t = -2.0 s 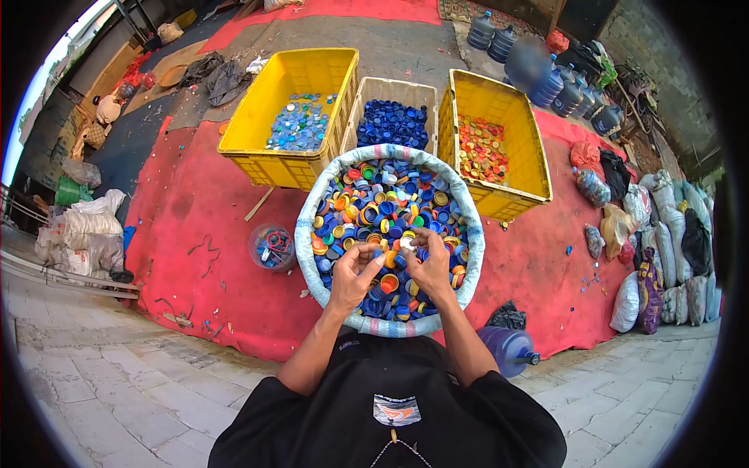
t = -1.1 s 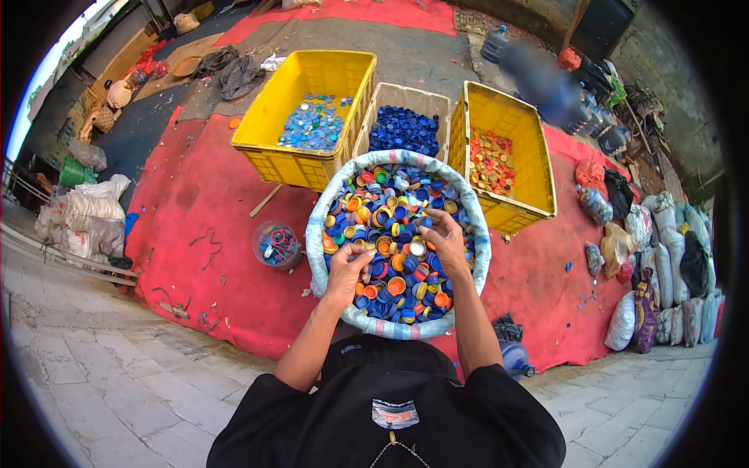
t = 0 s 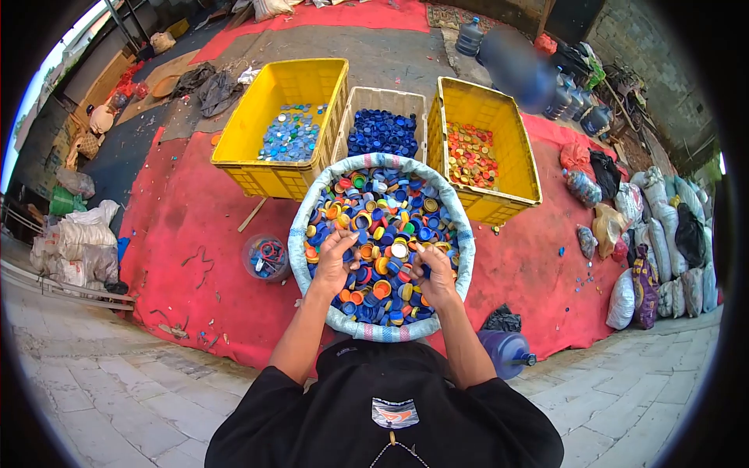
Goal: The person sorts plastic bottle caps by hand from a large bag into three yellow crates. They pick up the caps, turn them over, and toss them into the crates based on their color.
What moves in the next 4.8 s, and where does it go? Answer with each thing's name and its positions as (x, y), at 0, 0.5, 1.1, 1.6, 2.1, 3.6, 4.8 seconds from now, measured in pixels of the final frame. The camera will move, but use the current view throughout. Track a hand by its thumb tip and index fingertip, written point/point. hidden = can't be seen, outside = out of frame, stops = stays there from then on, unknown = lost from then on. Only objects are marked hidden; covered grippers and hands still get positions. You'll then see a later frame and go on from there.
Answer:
handful of dark blue bottle caps: (425, 271) (416, 248) (407, 222) (406, 216) hidden hidden hidden
handful of dark blue bottle caps: (348, 255) (329, 278) (344, 267) (361, 206) hidden hidden hidden
left hand: (355, 234)/(353, 236) (318, 265)/(336, 260) (333, 252)/(351, 247) (349, 185)/(366, 191) (311, 185)/(323, 185) (356, 233)/(353, 235) (354, 226)/(359, 218)
right hand: (422, 246)/(428, 261) (379, 221)/(379, 189) (414, 206)/(400, 204) (413, 210)/(401, 204) (444, 211)/(447, 198) (408, 199)/(412, 187) (402, 212)/(405, 203)

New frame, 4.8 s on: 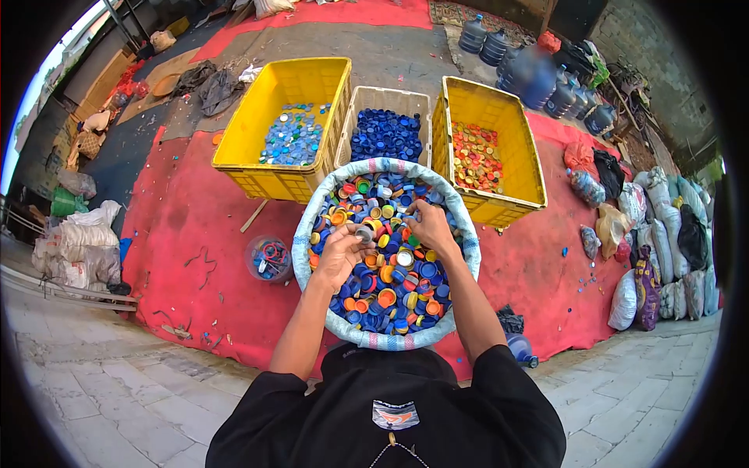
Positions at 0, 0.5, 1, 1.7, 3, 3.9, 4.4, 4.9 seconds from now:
handful of light blue bottle caps: (364, 236) (340, 259) (337, 264) hidden (285, 248) hidden hidden hidden
handful of light blue bottle caps: (412, 218) hidden hidden (433, 265) (337, 256) hidden hidden hidden
left hand: (359, 236)/(365, 228) (334, 248)/(342, 245) (335, 246)/(341, 244) (353, 200)/(350, 192) (276, 239)/(289, 231) (325, 249)/(320, 239) (367, 242)/(359, 213) (368, 240)/(363, 218)
right hand: (408, 221)/(411, 211) (407, 220)/(401, 211) (415, 225)/(406, 218) (448, 251)/(434, 248) (342, 268)/(332, 241) (400, 277)/(409, 264) (413, 288)/(420, 277) (412, 298)/(418, 287)

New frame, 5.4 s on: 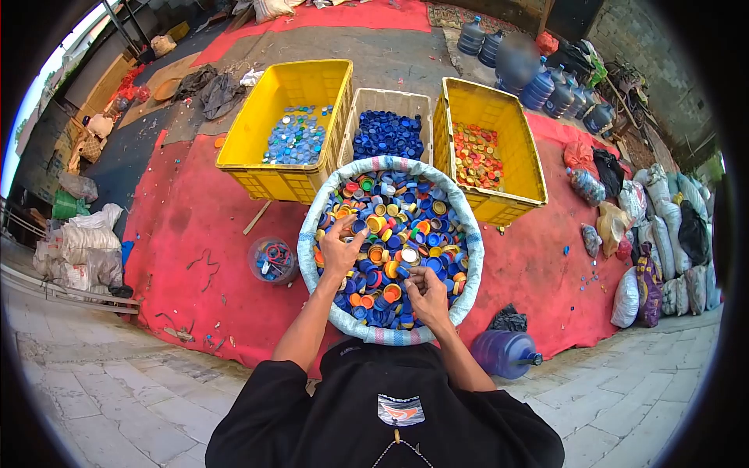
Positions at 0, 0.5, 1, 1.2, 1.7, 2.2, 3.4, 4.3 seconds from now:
handful of dark blue bottle caps: (348, 236) (343, 245) (338, 254) hidden hidden hidden (337, 285) hidden
left hand: (364, 230)/(353, 217) (368, 241)/(366, 229) (329, 244)/(340, 240) (367, 258)/(365, 261) (409, 277)/(399, 258) (403, 283)/(392, 253) (332, 268)/(339, 269) (366, 285)/(364, 269)
right hand: (407, 282)/(411, 271) (367, 259)/(386, 228) (412, 241)/(435, 217) (437, 255)/(455, 237) (437, 284)/(449, 266) (416, 291)/(426, 261) (407, 279)/(409, 254) (410, 271)/(419, 248)

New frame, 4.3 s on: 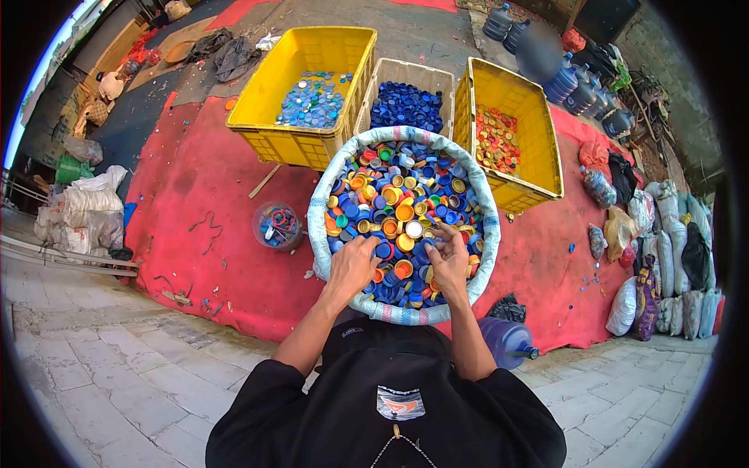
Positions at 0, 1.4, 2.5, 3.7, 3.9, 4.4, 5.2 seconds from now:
handful of dark blue bottle caps: hidden hidden hidden hidden hidden (378, 257) (406, 112)
handful of dark blue bottle caps: (438, 246) hidden (417, 248) (425, 249) (423, 248) (429, 241) (443, 119)
left hand: (378, 258)/(378, 241) (407, 268)/(399, 237) (411, 244)/(410, 250) (405, 245)/(405, 242) (404, 245)/(405, 243) (379, 227)/(387, 234) (386, 92)/(408, 103)
right hand: (426, 247)/(438, 225) (413, 245)/(409, 240) (405, 259)/(410, 239) (413, 258)/(417, 236) (412, 255)/(414, 233) (435, 239)/(427, 229) (453, 140)/(447, 125)

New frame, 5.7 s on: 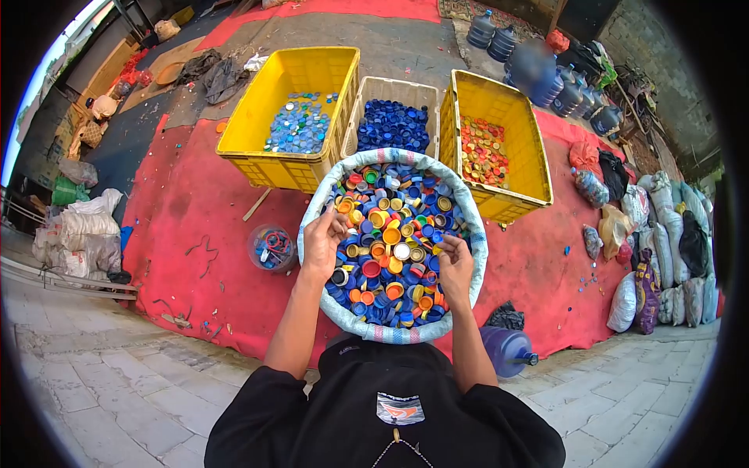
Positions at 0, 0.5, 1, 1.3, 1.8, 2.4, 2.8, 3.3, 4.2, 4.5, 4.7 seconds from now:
red bottle cap: (371, 269) (371, 269) (371, 269) (370, 271) (372, 270) (355, 264) (339, 288) (347, 299) hidden hidden hidden
handful of orange bottle caps: hidden hidden hidden hidden (432, 277) hidden hidden hidden (437, 307) (437, 309) (446, 297)
left hand: (328, 208)/(336, 226) (348, 274)/(346, 274) (364, 278)/(354, 262) (366, 277)/(357, 263) (374, 273)/(366, 260) (349, 261)/(356, 251) (329, 267)/(341, 267) (356, 276)/(353, 273) (381, 252)/(377, 245) (381, 254)/(377, 246) (392, 253)/(395, 249)
right hand: (443, 253)/(445, 238) (384, 270)/(387, 247) (387, 270)/(389, 250) (386, 269)/(387, 264) (447, 272)/(441, 268) (403, 302)/(397, 289) (396, 298)/(393, 287) (402, 287)/(403, 278) (448, 291)/(438, 289) (448, 294)/(437, 289) (458, 291)/(448, 278)

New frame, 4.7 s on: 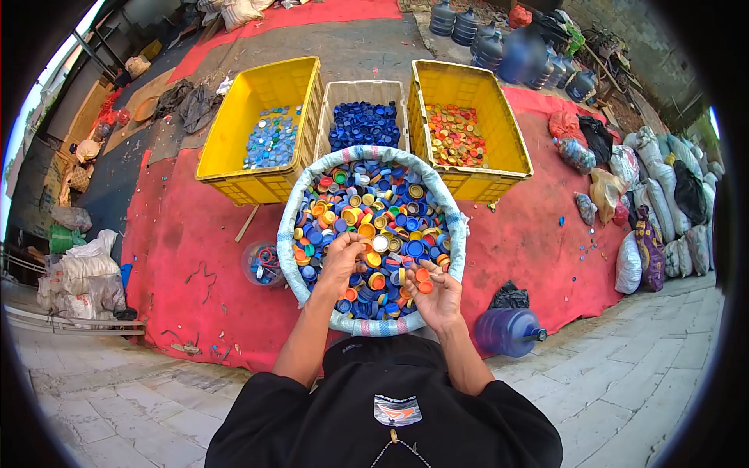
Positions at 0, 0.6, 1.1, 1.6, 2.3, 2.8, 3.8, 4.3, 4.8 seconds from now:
handful of orange bottle caps: (424, 281) (492, 215) hidden hidden hidden hidden hidden hidden hidden
handful of dark blue bottle caps: hidden hidden hidden (414, 249) (435, 250) (441, 284) (438, 251) (437, 235) (457, 281)
left hand: (363, 245)/(367, 242) (455, 170)/(462, 177) (359, 184)/(367, 191) (350, 268)/(357, 277) (382, 245)/(371, 234) (402, 235)/(386, 218) (337, 247)/(347, 248) (379, 236)/(379, 235) (414, 230)/(418, 210)
right hand: (435, 274)/(424, 262) (505, 215)/(497, 208) (470, 230)/(479, 212) (419, 261)/(424, 232) (424, 258)/(426, 234) (465, 277)/(444, 263) (402, 230)/(404, 195) (431, 215)/(431, 203) (472, 271)/(455, 254)

